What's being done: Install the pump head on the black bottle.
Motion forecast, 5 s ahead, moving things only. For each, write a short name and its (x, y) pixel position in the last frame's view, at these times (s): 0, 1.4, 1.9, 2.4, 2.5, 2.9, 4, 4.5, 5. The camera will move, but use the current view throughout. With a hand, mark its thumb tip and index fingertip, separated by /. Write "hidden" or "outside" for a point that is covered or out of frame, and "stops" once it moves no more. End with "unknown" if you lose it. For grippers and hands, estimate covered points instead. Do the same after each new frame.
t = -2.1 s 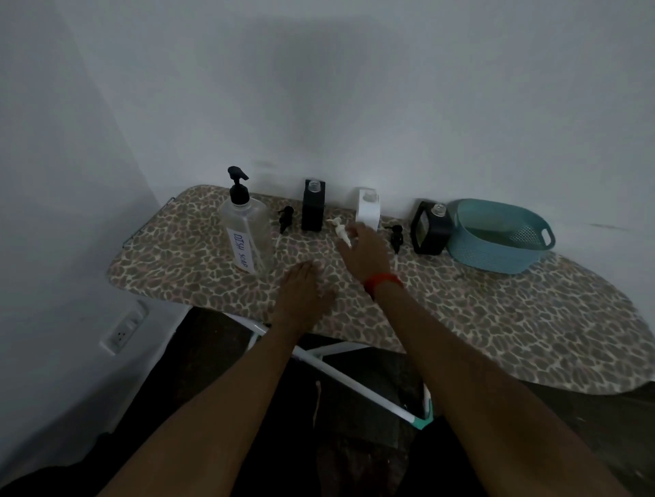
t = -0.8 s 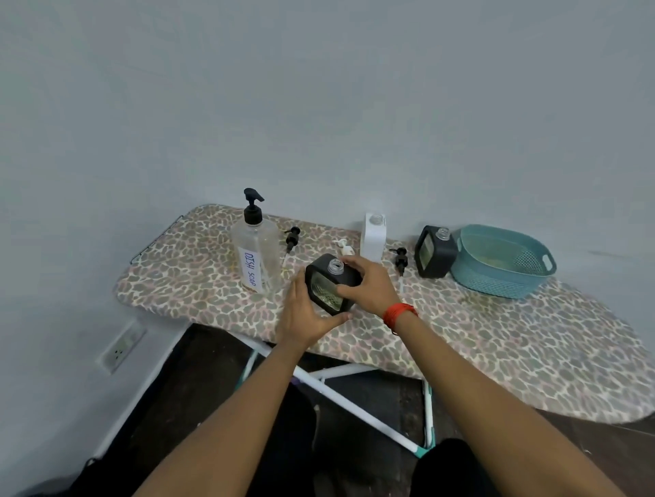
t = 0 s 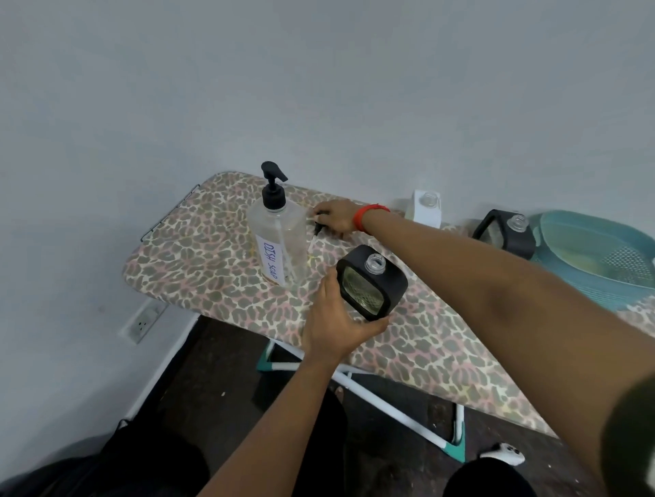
black pump head: (320, 222) (383, 248) (381, 248) (383, 249) (381, 249) stops
right hand: (315, 219)/(313, 221) (372, 275)/(369, 257) (381, 255)/(377, 235) (352, 268)/(388, 259) (357, 271)/(385, 249) (359, 267)/(375, 256) (381, 268)/(382, 246) (370, 266)/(373, 250) (366, 280)/(389, 249)

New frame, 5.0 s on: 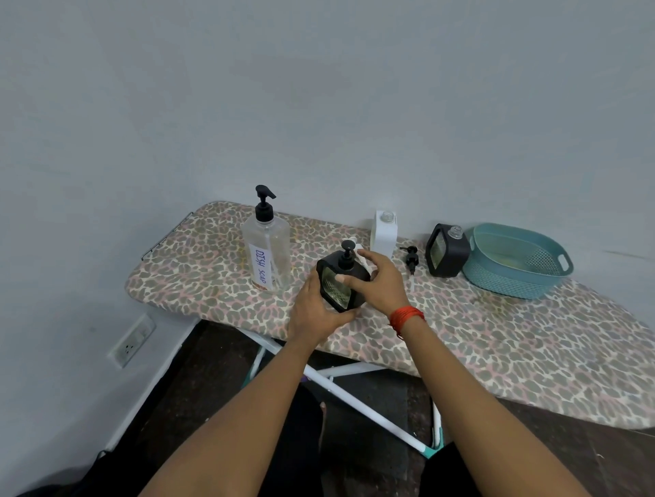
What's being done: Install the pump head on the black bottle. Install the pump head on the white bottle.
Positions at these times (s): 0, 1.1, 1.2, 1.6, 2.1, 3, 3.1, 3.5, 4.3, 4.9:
small black bottle: (342, 282) (342, 282) (343, 282) (347, 241) (333, 225) stops
black pump head: (347, 253) (347, 253) (347, 254) (354, 208) (335, 196) (339, 200) stops
small white bottle: (384, 233) (384, 233) (384, 233) (384, 233) (384, 233) (384, 233) (384, 233) (384, 233) (383, 252) (377, 295)
white pump head: (360, 252) (360, 252) (360, 252) hidden hidden (351, 244) (361, 265) (409, 287) (421, 286) (451, 270)
left hand: (363, 308)/(316, 267) (357, 312)/(323, 269) (357, 312)/(324, 269) (346, 306)/(316, 273) (343, 305)/(318, 275) (343, 306)/(317, 274) (343, 305)/(317, 274) (369, 278)/(345, 257) (383, 269)/(367, 258) (363, 317)/(356, 290)
right hand: (339, 276)/(356, 253) (339, 284)/(347, 281) (340, 285)/(352, 284) (342, 237)/(355, 243) (321, 216)/(339, 224) (362, 259)/(362, 258) (360, 274)/(369, 270) (397, 294)/(406, 300) (407, 293)/(409, 288) (435, 272)/(434, 266)

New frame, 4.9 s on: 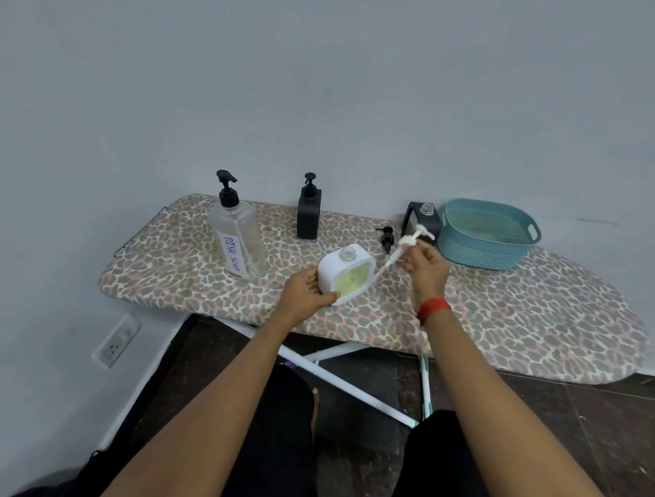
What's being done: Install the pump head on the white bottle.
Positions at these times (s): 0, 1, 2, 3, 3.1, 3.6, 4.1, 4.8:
white pump head: (410, 240) (344, 237) stops
right hand: (404, 247)/(404, 242) (343, 254)/(347, 240) (323, 257)/(345, 243) (330, 256)/(351, 246) (324, 256)/(345, 241) (320, 251)/(352, 243) (332, 253)/(351, 248) (332, 250)/(348, 241)

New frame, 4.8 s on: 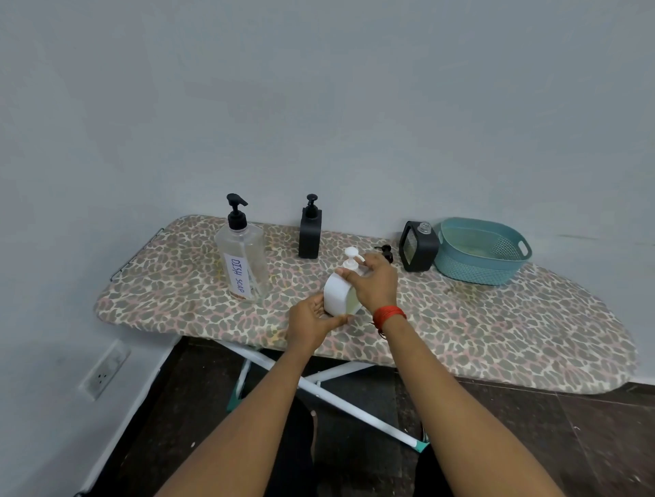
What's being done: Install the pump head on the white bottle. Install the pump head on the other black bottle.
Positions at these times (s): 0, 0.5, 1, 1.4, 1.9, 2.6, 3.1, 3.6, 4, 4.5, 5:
small white bottle: (342, 293) (340, 292) (340, 285) (349, 289) (341, 240) stops
white pump head: (351, 258) (351, 260) (351, 258) (353, 260) (346, 211) stops
small black bottle: (419, 247) (419, 247) (419, 247) (419, 247) (419, 247) (419, 247) (424, 239) (393, 244) (349, 277) (350, 284) (351, 283)
black pump head: (386, 252) (386, 252) (386, 252) (386, 252) (386, 252) (386, 252) (386, 252) (386, 252) (386, 252) (386, 248) (388, 202)
left hand: (355, 320)/(338, 297) (349, 320)/(338, 305) (339, 314)/(338, 313) (357, 315)/(335, 293) (353, 256)/(333, 253) (401, 280)/(373, 268) (444, 253)/(420, 243) (408, 258)/(396, 246) (364, 298)/(352, 278) (365, 305)/(348, 293) (366, 306)/(349, 293)
right hand: (338, 270)/(353, 260) (336, 273)/(364, 239) (326, 278)/(369, 246) (404, 302)/(405, 304) (408, 307)/(411, 308) (418, 305)/(420, 310) (425, 305)/(425, 309) (424, 305)/(425, 309) (415, 302)/(419, 311) (378, 250)/(389, 260) (383, 204)/(385, 202)

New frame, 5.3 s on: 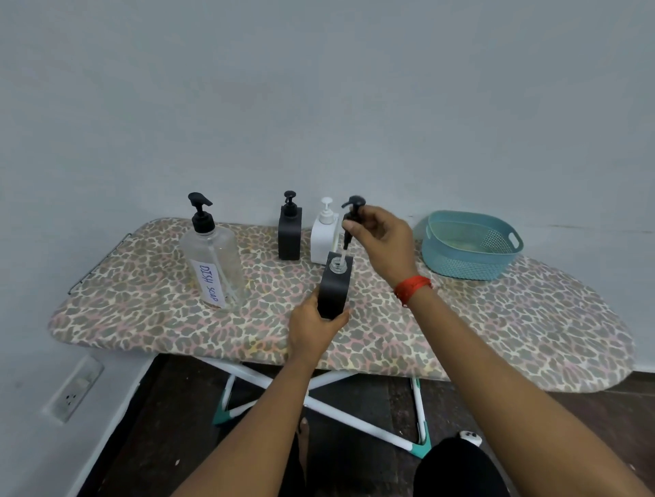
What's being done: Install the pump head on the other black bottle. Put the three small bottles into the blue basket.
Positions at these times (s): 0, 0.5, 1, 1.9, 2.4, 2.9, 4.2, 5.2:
small black bottle: (335, 286) (334, 288) (335, 288) (334, 288) (335, 289) (333, 288) (335, 287) (453, 210)
black pump head: (353, 214) (338, 251) (342, 253) (338, 252) (340, 253) (339, 252) (341, 253) (468, 177)
left hand: (352, 309)/(332, 297) (354, 307)/(333, 299) (353, 308)/(332, 299) (353, 308)/(331, 299) (350, 310)/(330, 298) (348, 311)/(329, 299) (351, 313)/(331, 294) (374, 304)/(350, 276)
right hand: (347, 224)/(353, 213) (331, 267)/(342, 255) (347, 270)/(344, 246) (333, 272)/(335, 249) (333, 269)/(330, 255) (325, 265)/(342, 243) (326, 275)/(350, 263) (445, 195)/(458, 187)

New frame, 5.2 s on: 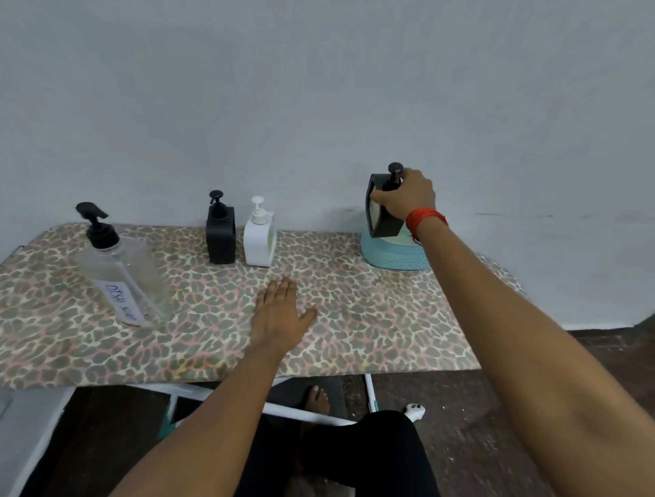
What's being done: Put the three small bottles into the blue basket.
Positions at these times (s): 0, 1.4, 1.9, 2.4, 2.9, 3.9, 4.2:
small white bottle: (260, 241) (260, 241) (260, 241) (262, 244) (316, 198) (407, 225) (408, 225)
white pump head: (258, 208) (258, 208) (258, 208) (264, 205) (327, 165) (415, 205) (417, 206)
small black bottle: (383, 207) (382, 221) (384, 226) stops
black pump head: (395, 174) (390, 209) stops
right hand: (374, 192)/(388, 183) (368, 217)/(411, 199) (243, 234)/(269, 204) (243, 233)/(263, 200) (301, 197)/(327, 167) (394, 223)/(415, 205) (398, 224)/(416, 213)

